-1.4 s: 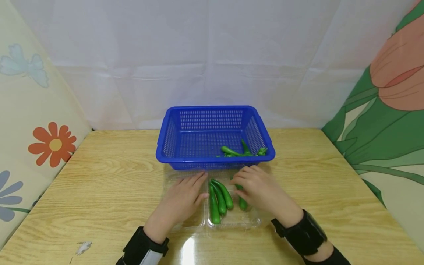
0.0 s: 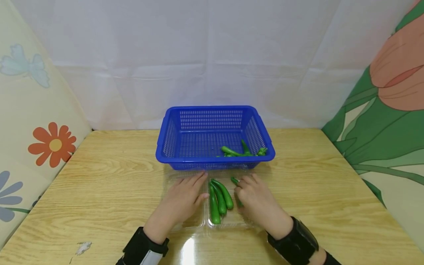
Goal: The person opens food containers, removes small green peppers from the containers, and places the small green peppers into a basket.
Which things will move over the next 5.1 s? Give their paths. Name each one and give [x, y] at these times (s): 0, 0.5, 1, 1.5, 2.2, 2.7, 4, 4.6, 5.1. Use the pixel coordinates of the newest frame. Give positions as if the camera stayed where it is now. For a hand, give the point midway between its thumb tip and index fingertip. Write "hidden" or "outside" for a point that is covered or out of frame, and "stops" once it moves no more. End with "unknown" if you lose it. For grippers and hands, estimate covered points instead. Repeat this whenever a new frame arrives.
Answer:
small green pepper: [239, 191] [240, 191] [236, 189] [235, 187] hidden hidden [230, 170] [232, 156] [238, 151]
right hand: [247, 203] [253, 198] [241, 199] [238, 191] [235, 183] [235, 180] [241, 171] [245, 165] [250, 160]

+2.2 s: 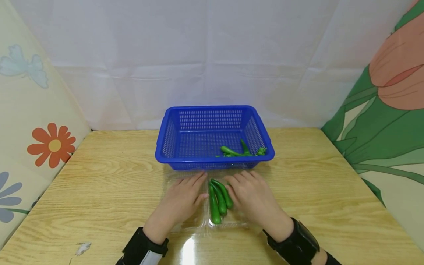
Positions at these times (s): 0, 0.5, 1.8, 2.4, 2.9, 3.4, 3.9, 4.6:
small green pepper: hidden hidden [229, 170] [232, 156] [237, 151] [242, 149] stops
right hand: [234, 183] [234, 180] [240, 171] [244, 165] [249, 160] [255, 158] [257, 157] [258, 156]

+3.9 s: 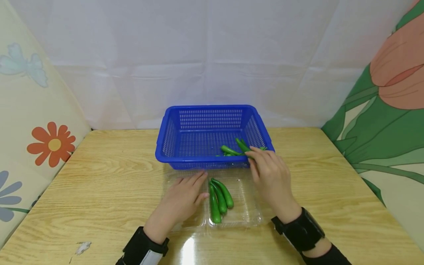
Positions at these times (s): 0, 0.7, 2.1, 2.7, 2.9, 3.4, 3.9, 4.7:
right hand: [257, 156] [258, 156] [242, 172] [237, 185] [236, 190] [234, 199] [232, 202] [235, 203]

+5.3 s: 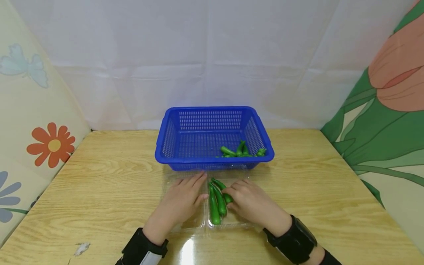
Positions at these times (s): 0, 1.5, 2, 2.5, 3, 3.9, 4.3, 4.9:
small green pepper: [224, 190] [223, 171] [226, 162] [233, 151] [240, 151] stops
right hand: [234, 201] [239, 174] [246, 167] [253, 161] [258, 158] [258, 156] [260, 156] [255, 159]

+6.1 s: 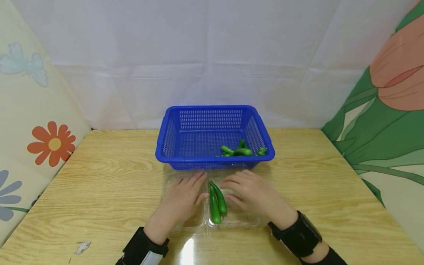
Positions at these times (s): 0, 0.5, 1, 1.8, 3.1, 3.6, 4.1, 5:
small green pepper: [221, 198] [221, 198] [221, 198] [221, 198] [222, 189] [223, 184] [221, 188] [222, 188]
small green pepper: [214, 205] [214, 205] [214, 205] [214, 205] [215, 201] [215, 198] [217, 201] [222, 201]
right hand: [232, 193] [232, 204] [230, 210] [231, 209] [227, 198] [226, 193] [226, 198] [232, 204]

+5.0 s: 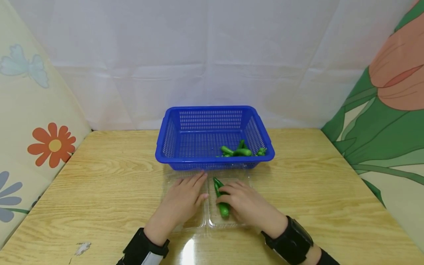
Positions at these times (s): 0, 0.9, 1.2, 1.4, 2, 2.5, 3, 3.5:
small green pepper: [222, 202] [219, 192] [218, 190] [216, 189] [215, 191] [225, 169] [235, 152] hidden
right hand: [232, 204] [229, 195] [229, 193] [228, 193] [230, 193] [237, 171] [246, 156] unknown

